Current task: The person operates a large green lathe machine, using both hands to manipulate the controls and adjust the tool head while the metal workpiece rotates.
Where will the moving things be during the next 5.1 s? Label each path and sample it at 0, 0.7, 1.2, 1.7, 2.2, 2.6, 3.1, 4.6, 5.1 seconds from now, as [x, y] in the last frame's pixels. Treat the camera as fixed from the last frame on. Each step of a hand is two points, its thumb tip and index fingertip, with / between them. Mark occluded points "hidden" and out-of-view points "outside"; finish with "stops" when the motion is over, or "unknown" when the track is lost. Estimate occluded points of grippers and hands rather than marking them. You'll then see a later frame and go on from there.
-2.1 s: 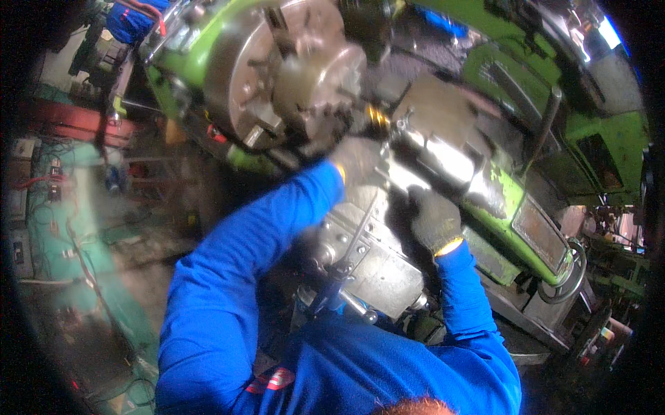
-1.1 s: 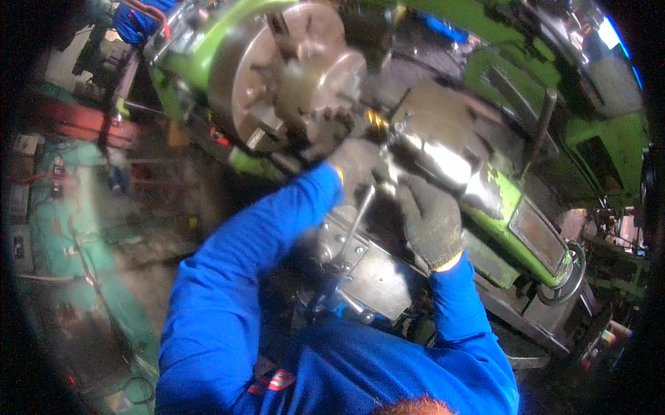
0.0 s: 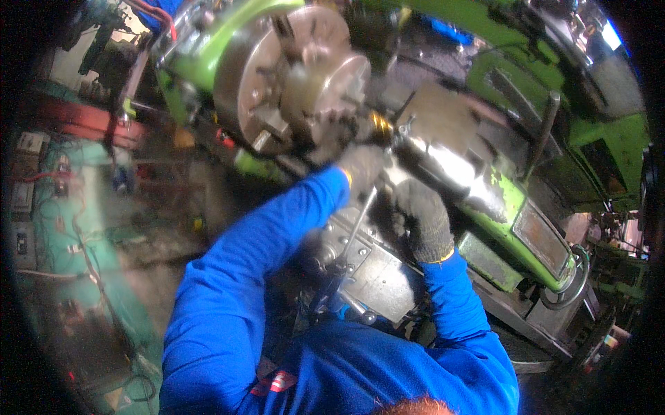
left hand: [387, 170]/[389, 168] [390, 172]/[390, 169] [391, 164]/[393, 161] [388, 166]/[390, 165] [383, 181]/[383, 175] [376, 172]/[378, 166] [325, 197]/[318, 183] [330, 212]/[326, 201] [323, 218]/[322, 204]
right hand: [405, 195]/[396, 198] [407, 189]/[398, 191] [402, 202]/[402, 197] [399, 204]/[400, 205] [408, 204]/[401, 203] [396, 196]/[389, 189] [396, 199]/[382, 192] [442, 100]/[432, 93] [421, 120]/[420, 122]

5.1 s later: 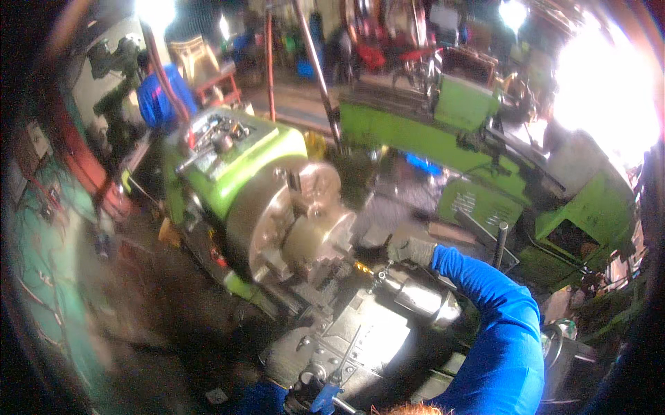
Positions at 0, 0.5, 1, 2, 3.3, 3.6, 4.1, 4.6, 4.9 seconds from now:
right hand: [394, 260]/[393, 262] [392, 258]/[390, 258] [388, 260]/[389, 259] [394, 257]/[390, 254] [394, 242]/[390, 240] [397, 238]/[393, 243] [400, 253]/[395, 257] [398, 256]/[393, 253] [391, 257]/[387, 255]

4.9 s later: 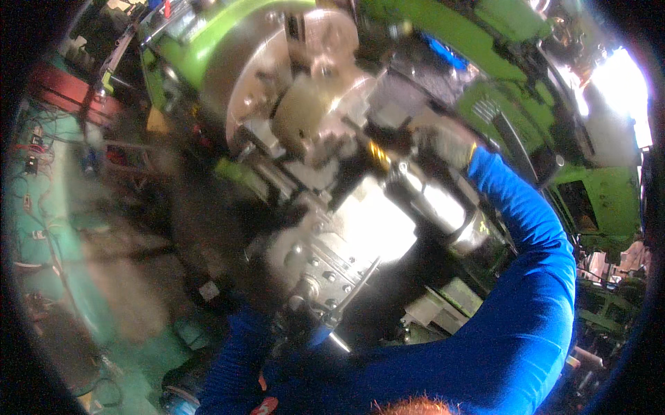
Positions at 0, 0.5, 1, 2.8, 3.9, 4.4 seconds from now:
round metal lathe chuck with faceplate: [287, 88] [287, 88] [287, 88] [287, 88] [287, 88] [297, 117]
left hand: [303, 253]/[305, 238] [312, 249]/[312, 225] [313, 250]/[311, 225] [316, 252]/[314, 238] [268, 210]/[261, 166] [330, 126]/[344, 96]
right hand: [415, 146]/[410, 142] [420, 138]/[417, 140] [420, 147]/[417, 148] [553, 303]/[549, 314] [509, 308]/[523, 301] [455, 337]/[448, 298]

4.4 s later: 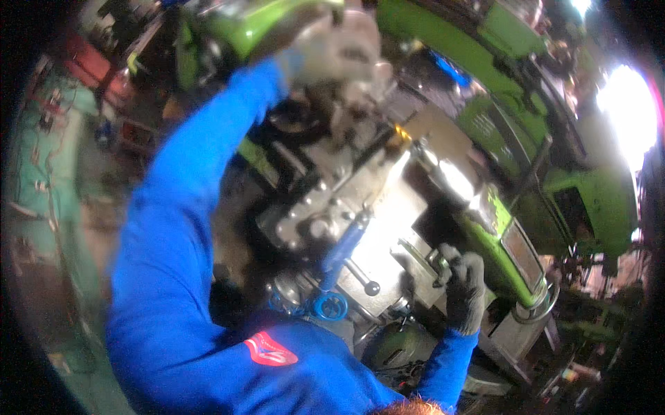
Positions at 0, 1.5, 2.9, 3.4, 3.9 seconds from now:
round metal lathe chuck with faceplate: [327, 83] [325, 66] [313, 69] [304, 73] [316, 67]
left hand: [359, 80]/[370, 63] [343, 144]/[349, 149] [277, 77]/[260, 48] [238, 64]/[216, 45] [286, 29]/outside
right hand: [467, 278]/[456, 246] [545, 290]/[552, 285] unknown

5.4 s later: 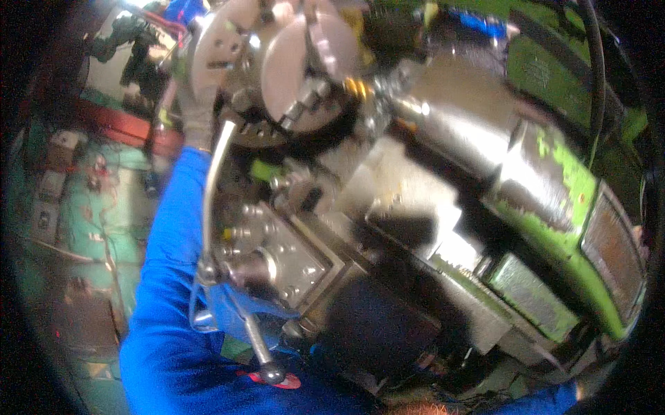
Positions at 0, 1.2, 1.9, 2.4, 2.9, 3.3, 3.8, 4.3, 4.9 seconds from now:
left hand: [214, 86]/[186, 73] [190, 158]/[174, 146] [202, 261]/[189, 251] [225, 258]/[215, 246] [247, 223]/[244, 206] [199, 177]/[206, 153] [228, 65]/[194, 39] [224, 72]/[190, 46] [224, 75]/[192, 47]

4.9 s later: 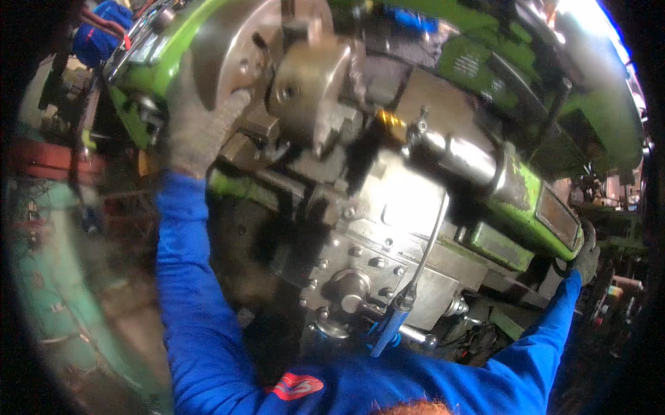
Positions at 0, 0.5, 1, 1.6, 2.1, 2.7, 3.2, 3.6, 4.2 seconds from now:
round metal lathe chuck with faceplate: [279, 83] [277, 104] [281, 108] [285, 103] [286, 101] [280, 93] [274, 85] stops
left hand: [241, 94]/[191, 52] [238, 87]/[181, 46] [234, 128]/[172, 101] [251, 50]/[202, 20] [244, 55]/[194, 26] unknown
right hand: [585, 236]/[590, 221] [592, 226]/[594, 242] [596, 242]/[596, 258] [590, 241]/[592, 229] [587, 239]/[591, 232] [587, 237]/[586, 242] [589, 238]/[591, 239] [586, 235]/[589, 240] [561, 242]/[567, 243]

